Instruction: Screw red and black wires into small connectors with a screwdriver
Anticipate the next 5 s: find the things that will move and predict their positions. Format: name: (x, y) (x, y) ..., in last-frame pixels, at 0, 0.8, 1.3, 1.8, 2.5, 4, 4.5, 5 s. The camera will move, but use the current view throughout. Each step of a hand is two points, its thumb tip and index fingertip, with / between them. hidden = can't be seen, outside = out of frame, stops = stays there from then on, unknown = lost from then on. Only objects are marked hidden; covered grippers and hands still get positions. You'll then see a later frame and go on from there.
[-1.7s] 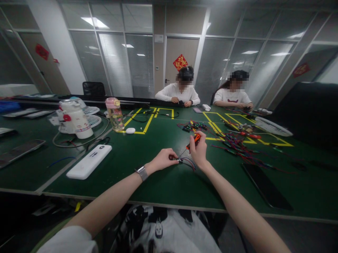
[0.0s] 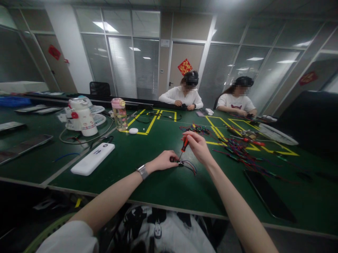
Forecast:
left hand: (180, 165)/(180, 163) (180, 165)/(179, 163) (179, 165)/(179, 163) (179, 165)/(179, 162) (178, 165)/(179, 162) (170, 154)/(173, 156) (172, 157)/(173, 158) (175, 160)/(175, 160)
right hand: (187, 136)/(184, 135) (193, 133)/(189, 130) (196, 134)/(195, 133) (197, 134)/(195, 133) (198, 133)/(195, 134) (193, 137)/(192, 137) stops

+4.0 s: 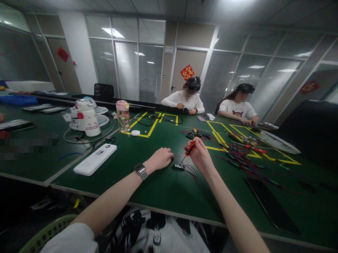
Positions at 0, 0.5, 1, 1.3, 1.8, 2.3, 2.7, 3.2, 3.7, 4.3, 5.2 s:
left hand: (171, 158)/(174, 160) (173, 161)/(174, 162) (176, 164)/(176, 164) (176, 164)/(175, 164) (176, 164)/(176, 164) (175, 163)/(174, 164) (174, 163)/(173, 165) (174, 163)/(173, 164) (174, 163)/(174, 164) (174, 163)/(174, 164) (180, 169)/(179, 166)

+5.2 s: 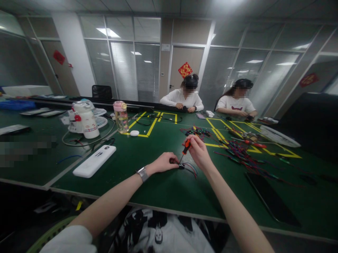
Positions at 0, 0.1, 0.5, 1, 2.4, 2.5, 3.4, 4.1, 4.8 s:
right hand: (191, 139)/(188, 138) (190, 139)/(186, 136) (184, 134)/(182, 136) (186, 137)/(183, 136) (190, 138)/(187, 138) stops

